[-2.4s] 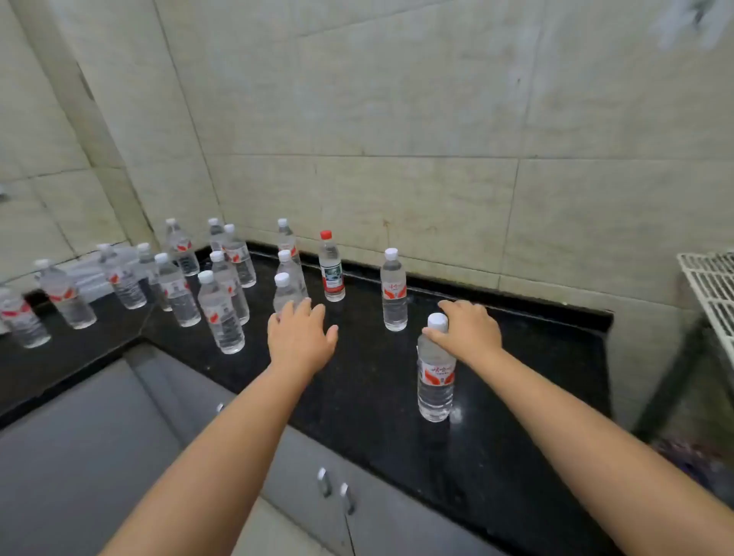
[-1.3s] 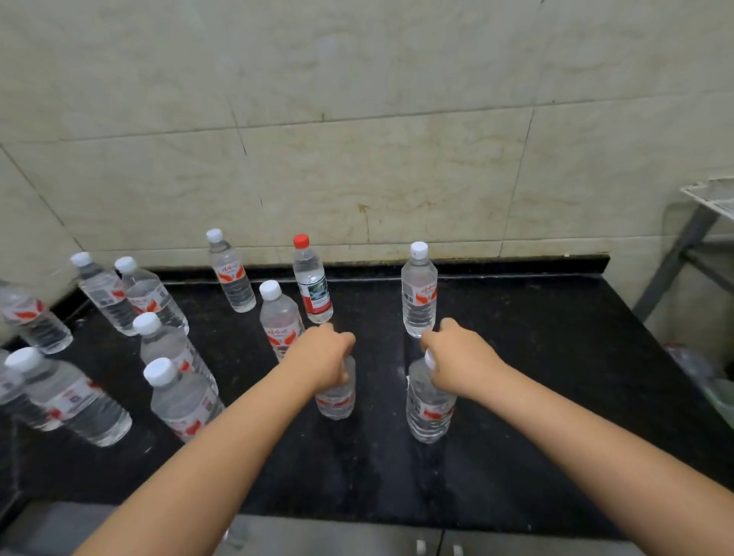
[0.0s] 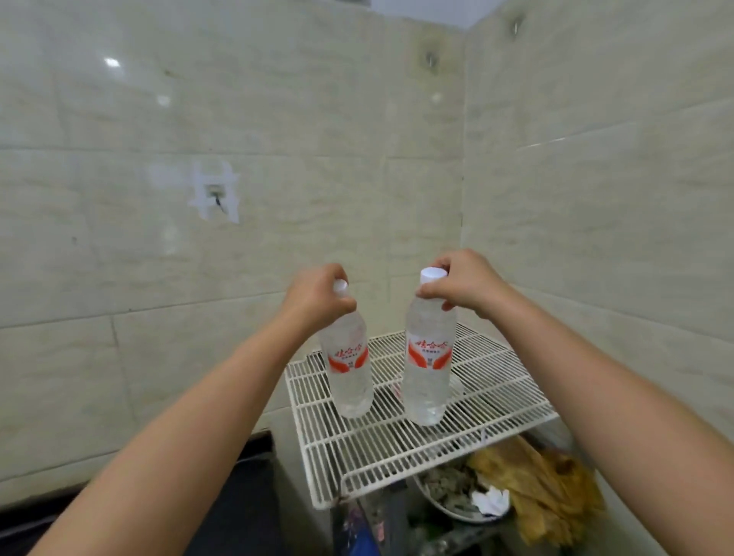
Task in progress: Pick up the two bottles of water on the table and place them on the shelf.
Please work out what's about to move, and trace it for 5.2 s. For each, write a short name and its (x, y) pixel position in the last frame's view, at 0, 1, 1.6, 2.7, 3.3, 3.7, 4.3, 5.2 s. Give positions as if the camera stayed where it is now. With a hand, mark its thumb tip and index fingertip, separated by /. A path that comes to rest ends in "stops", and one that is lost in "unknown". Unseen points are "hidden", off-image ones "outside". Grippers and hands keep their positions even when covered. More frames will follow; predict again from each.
white-capped water bottle: (347, 355) (331, 314) (329, 314) (321, 307) stops
white-capped water bottle: (429, 350) (359, 305) (357, 306) (360, 301) stops
left hand: (350, 295)/(343, 278) (331, 275)/(322, 266) (332, 284)/(324, 277) (77, 506)/(53, 493) unknown
right hand: (415, 294)/(422, 283) (347, 275)/(344, 269) (348, 293)/(349, 274) (160, 434)/(143, 404) outside outside outside outside

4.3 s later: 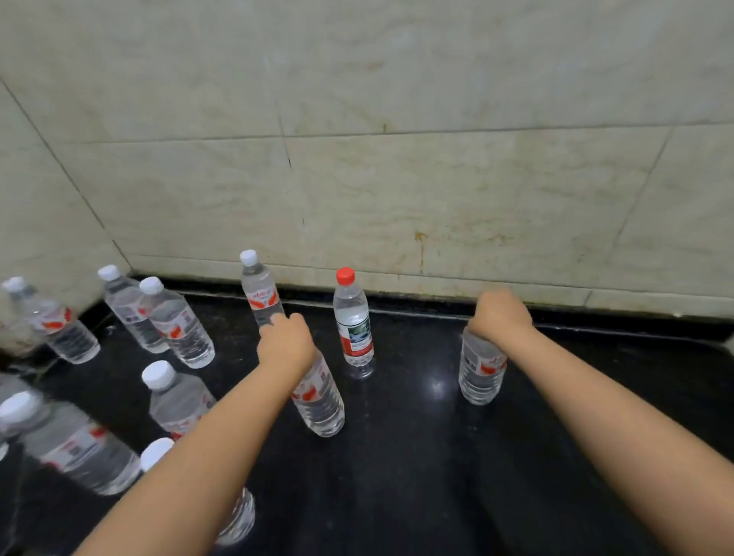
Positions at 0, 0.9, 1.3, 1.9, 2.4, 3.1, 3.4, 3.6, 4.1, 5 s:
white-capped water bottle: (314, 387) outside outside outside outside outside outside outside outside outside
white-capped water bottle: (483, 361) outside hidden hidden outside outside outside outside outside outside
left hand: (304, 338)/(290, 323) outside unknown
right hand: (472, 325)/(484, 321) outside unknown

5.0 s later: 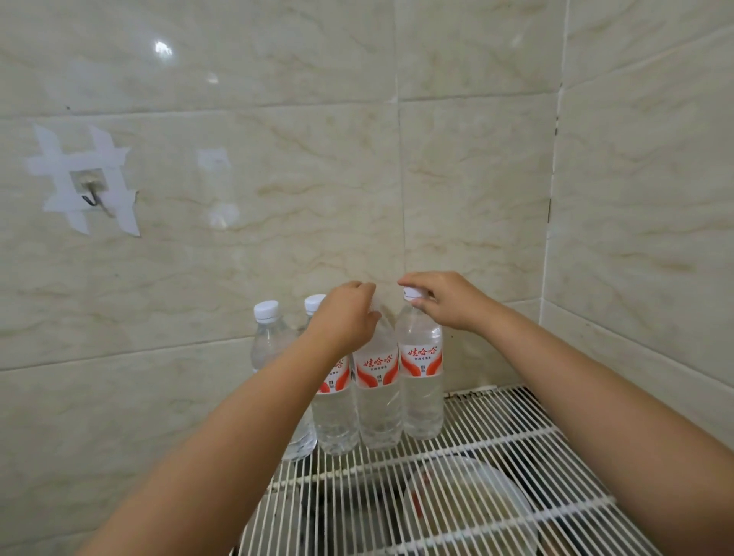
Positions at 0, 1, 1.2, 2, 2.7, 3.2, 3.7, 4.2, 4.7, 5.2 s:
white-capped water bottle: (377, 373) (374, 371) (375, 368) hidden hidden hidden hidden hidden (369, 339) (369, 339)
left hand: (377, 307)/(369, 289) (372, 308)/(367, 278) (352, 307)/(364, 284) unknown
right hand: (409, 297)/(396, 275) (402, 303)/(394, 276) (412, 304)/(409, 268) unknown

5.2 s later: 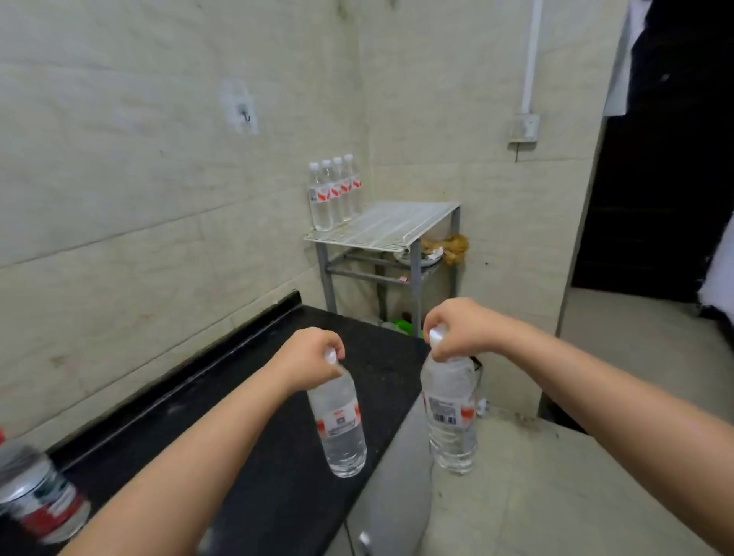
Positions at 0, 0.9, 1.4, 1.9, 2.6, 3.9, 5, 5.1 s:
white-capped water bottle: (337, 417) (386, 173) (350, 194) (341, 200) (336, 198) (329, 202) stops
white-capped water bottle: (450, 404) (436, 166) (379, 181) (362, 189) (356, 189) (353, 187) hidden hidden
left hand: (340, 367)/(342, 357) (391, 138)/(382, 128) (355, 162)/(343, 159) (346, 173)/(332, 160) (337, 165)/(324, 160) (331, 168)/(316, 163) (402, 520)/outside outside
right hand: (432, 352)/(424, 345) (429, 132)/(423, 124) (373, 157)/(366, 153) (355, 169)/(344, 158) (347, 166)/(339, 161) (341, 165)/(335, 155) (342, 435)/(304, 438) (321, 469)/(281, 472)

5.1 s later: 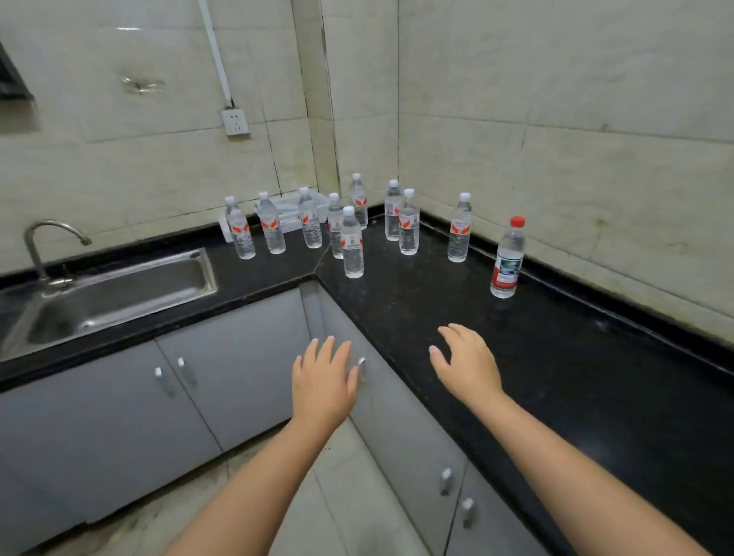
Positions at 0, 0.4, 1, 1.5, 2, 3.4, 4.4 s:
white-capped water bottle: (352, 244) (352, 244) (352, 236) (385, 259) (426, 250) (505, 365) hidden
red-capped water bottle: (508, 259) (508, 259) (508, 259) (508, 259) (511, 259) (576, 508) hidden
left hand: (355, 360)/(346, 331) (343, 282)/(330, 265) (357, 244)/(344, 225) (388, 263)/(400, 245) (414, 265)/(440, 246) (496, 368)/(524, 353) unknown
right hand: (433, 347)/(440, 325) (406, 279)/(414, 271) (392, 254)/(403, 251) (434, 263)/(447, 262) (485, 254)/(519, 261) (513, 488)/(569, 528) unknown

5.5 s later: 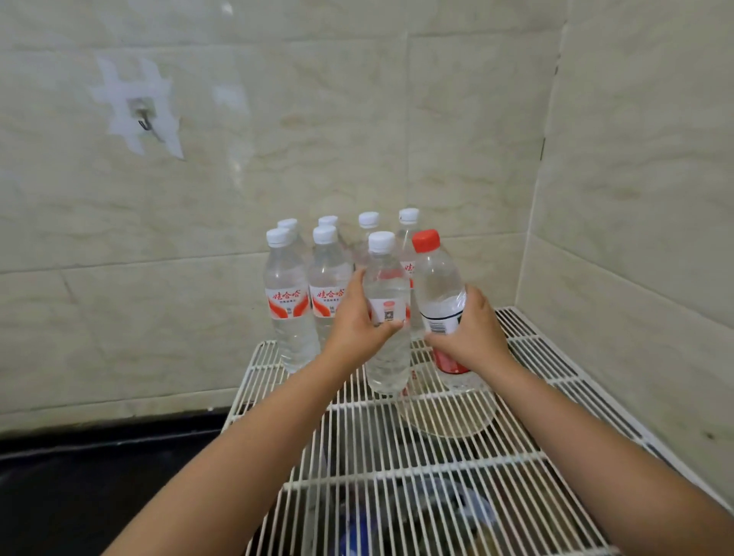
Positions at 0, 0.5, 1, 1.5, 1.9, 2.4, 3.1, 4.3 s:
white-capped water bottle: (387, 313) (386, 317) (390, 313) (385, 302) (381, 300) stops
red-capped water bottle: (444, 312) (466, 314) (463, 315) (437, 300) (438, 302) (424, 294) (453, 303) (443, 292)
left hand: (407, 327)/(366, 262) (405, 239)/(385, 233) (402, 254)/(394, 230) (391, 246)/(396, 224) (389, 243)/(392, 224) (381, 242)/(385, 221) (398, 235)/(377, 240) (383, 239)/(391, 217)
right hand: (422, 335)/(455, 289) (451, 277)/(472, 248) (448, 243)/(444, 228) (428, 247)/(419, 231) (421, 236)/(421, 219) (415, 234)/(414, 221) (447, 237)/(438, 220) (439, 229)/(428, 210)

